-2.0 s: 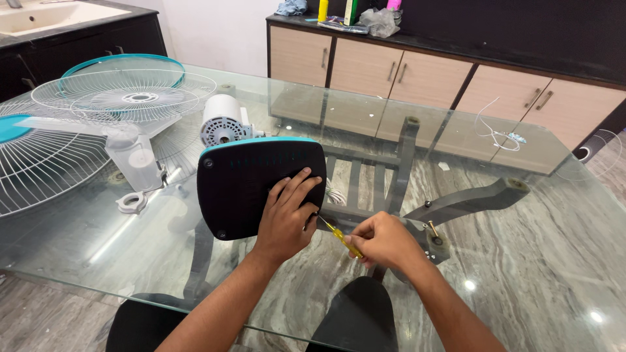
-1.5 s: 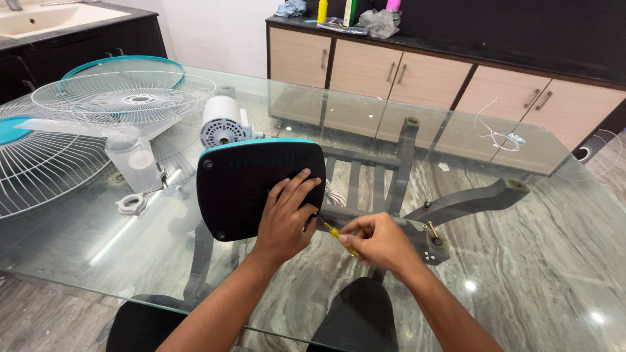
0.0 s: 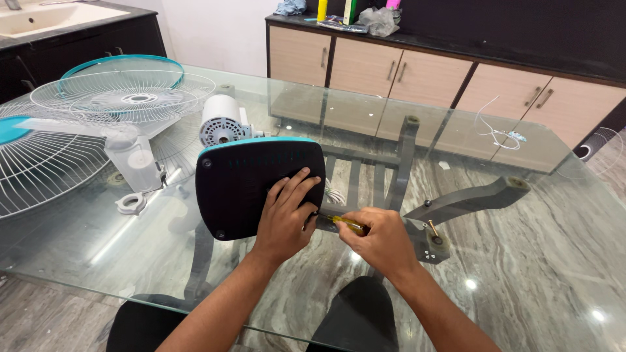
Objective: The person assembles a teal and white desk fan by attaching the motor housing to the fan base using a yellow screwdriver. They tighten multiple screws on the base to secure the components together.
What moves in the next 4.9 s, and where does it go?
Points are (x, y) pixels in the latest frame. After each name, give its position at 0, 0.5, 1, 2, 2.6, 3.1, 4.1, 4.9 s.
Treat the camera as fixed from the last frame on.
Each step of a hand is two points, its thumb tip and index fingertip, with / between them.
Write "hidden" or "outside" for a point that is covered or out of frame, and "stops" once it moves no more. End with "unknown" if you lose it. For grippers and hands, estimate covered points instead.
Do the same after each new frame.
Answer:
yellow screwdriver: (343, 222) (342, 221) (342, 218) (349, 212) (349, 211) (350, 210) (347, 211) (349, 219)
right hand: (341, 225)/(341, 216) (341, 223)/(341, 213) (338, 223)/(340, 213) (353, 209)/(353, 212) (351, 205)/(347, 209) (352, 206)/(354, 205) (344, 218)/(343, 209) (345, 214)/(351, 214)

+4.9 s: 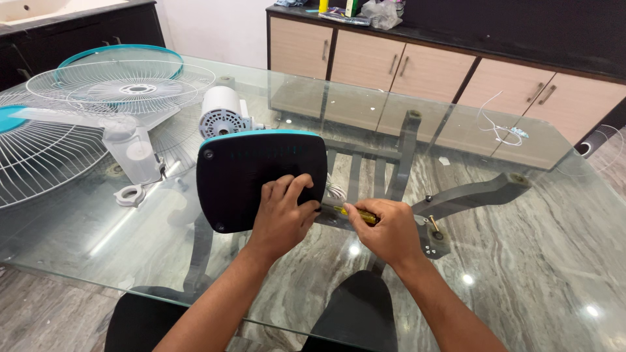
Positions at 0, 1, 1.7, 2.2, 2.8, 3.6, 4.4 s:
yellow screwdriver: (349, 212) (355, 203) (383, 195) (381, 187) (422, 173) (464, 194) (452, 183)
small black rubber foot: (317, 209) (350, 196) (384, 190) (383, 190) (407, 183) (446, 206) hidden
left hand: (313, 215)/(314, 205) (353, 206)/(353, 190) (385, 201)/(383, 184) (382, 198)/(377, 185) (385, 206)/(379, 201) (392, 218)/(384, 215) (367, 215)/(358, 214)
right hand: (346, 208)/(352, 207) (364, 199)/(353, 205) (391, 189)/(384, 193) (389, 189)/(380, 194) (411, 179)/(411, 181) (448, 203)/(454, 202) (434, 177)/(439, 172)

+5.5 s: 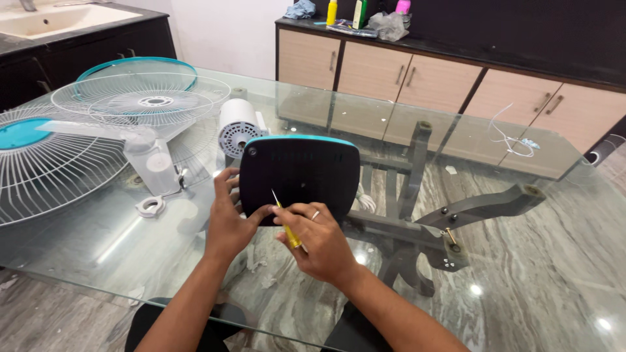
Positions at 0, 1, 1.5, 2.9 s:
yellow screwdriver: (287, 224) (304, 224) (303, 226) (287, 236)
teal and black fan base with white motor: (296, 177) (308, 173) stops
left hand: (274, 205)/(238, 170) (274, 209)/(264, 186) stops
right hand: (276, 236)/(273, 208) (298, 223)/(303, 224) (299, 223)/(302, 227) (279, 241)/(290, 235)

